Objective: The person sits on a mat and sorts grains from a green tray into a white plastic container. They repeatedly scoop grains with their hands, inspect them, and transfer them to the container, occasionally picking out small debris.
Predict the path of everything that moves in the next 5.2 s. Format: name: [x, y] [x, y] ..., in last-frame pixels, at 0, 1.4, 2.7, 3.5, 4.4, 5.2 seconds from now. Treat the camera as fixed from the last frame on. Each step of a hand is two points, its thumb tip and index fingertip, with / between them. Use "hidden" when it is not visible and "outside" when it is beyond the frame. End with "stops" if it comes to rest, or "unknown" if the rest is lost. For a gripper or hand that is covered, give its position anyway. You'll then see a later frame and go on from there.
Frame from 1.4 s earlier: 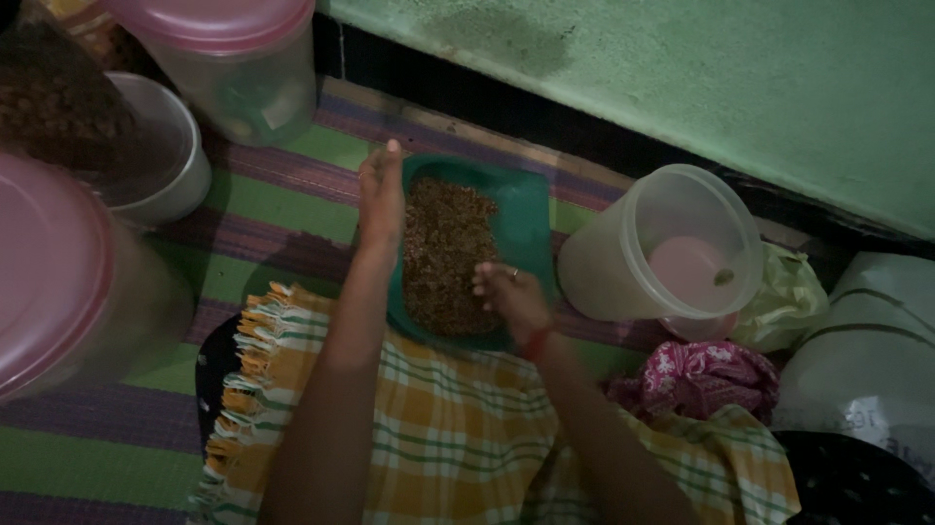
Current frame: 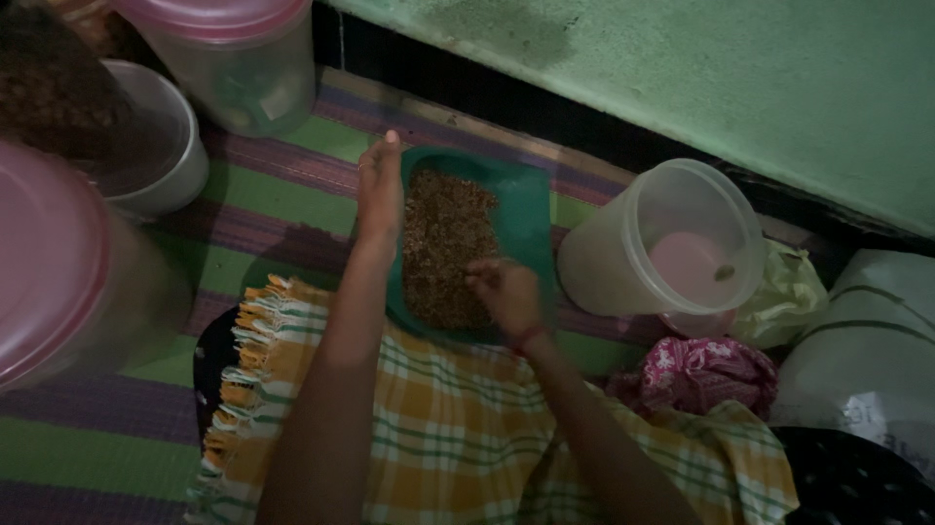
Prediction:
right hand: [475, 283]/[472, 272] [486, 272]/[469, 264] [415, 242]/[429, 214] [498, 195]/[489, 232] [584, 217]/[582, 203] [475, 259]/[470, 243]

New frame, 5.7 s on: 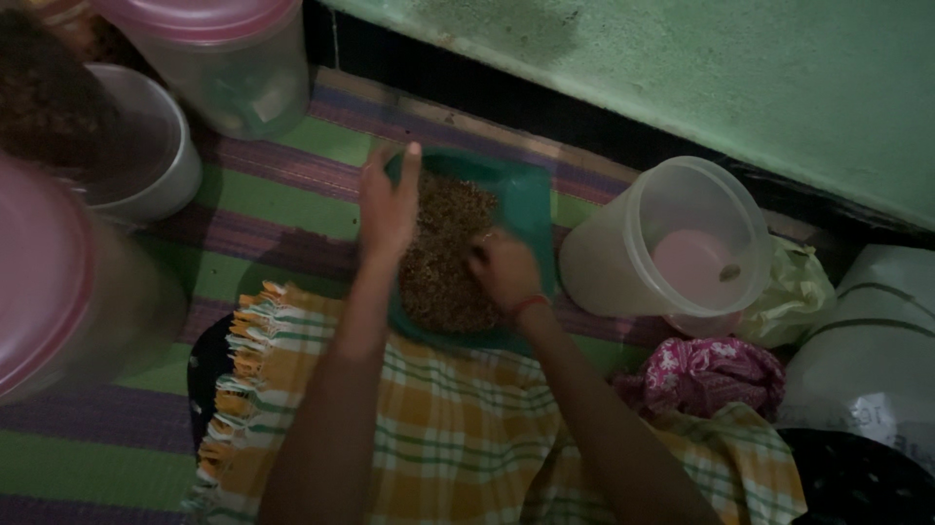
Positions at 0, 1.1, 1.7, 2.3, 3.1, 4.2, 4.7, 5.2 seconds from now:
left hand: [416, 149]/[392, 143] [375, 154]/[362, 130] [382, 139]/[383, 158] [373, 126]/[390, 142] [382, 128]/[397, 139] stops
right hand: [475, 261]/[474, 246] [516, 260]/[504, 270] [510, 246]/[490, 231] [475, 253]/[465, 236] [473, 268]/[466, 259] [446, 254]/[440, 239] [440, 254]/[438, 244] [460, 250]/[454, 243]

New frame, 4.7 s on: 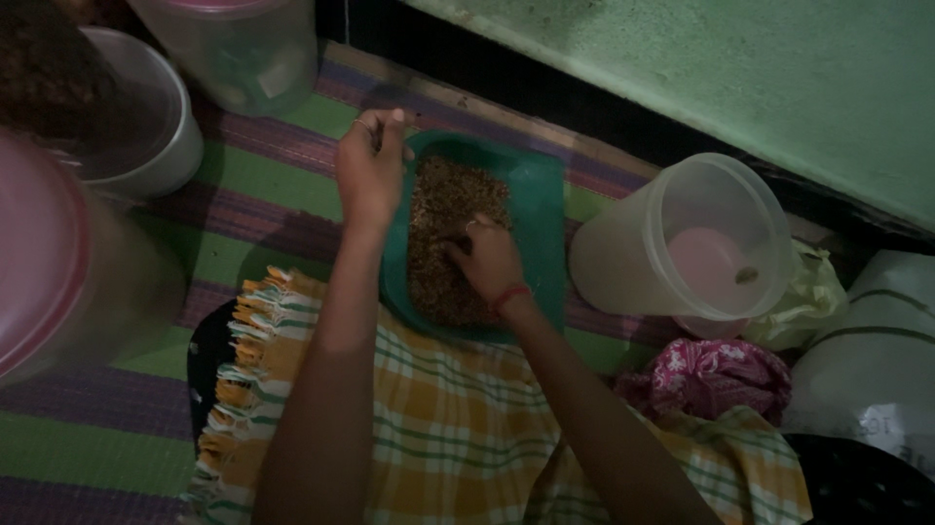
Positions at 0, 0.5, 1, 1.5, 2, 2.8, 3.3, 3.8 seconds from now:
left hand: [399, 113]/[411, 128] [397, 115]/[410, 131] [398, 115]/[410, 131] [448, 160]/[442, 160] [442, 161]/[413, 146] [439, 149]/[410, 149] [434, 157]/[397, 149] [428, 157]/[402, 154]
right hand: [448, 248]/[447, 237] [469, 245]/[463, 237] [448, 245]/[447, 240] [489, 231]/[473, 235] [509, 218]/[523, 204] [421, 253]/[431, 250] [514, 206]/[504, 230] [807, 163]/[766, 198]

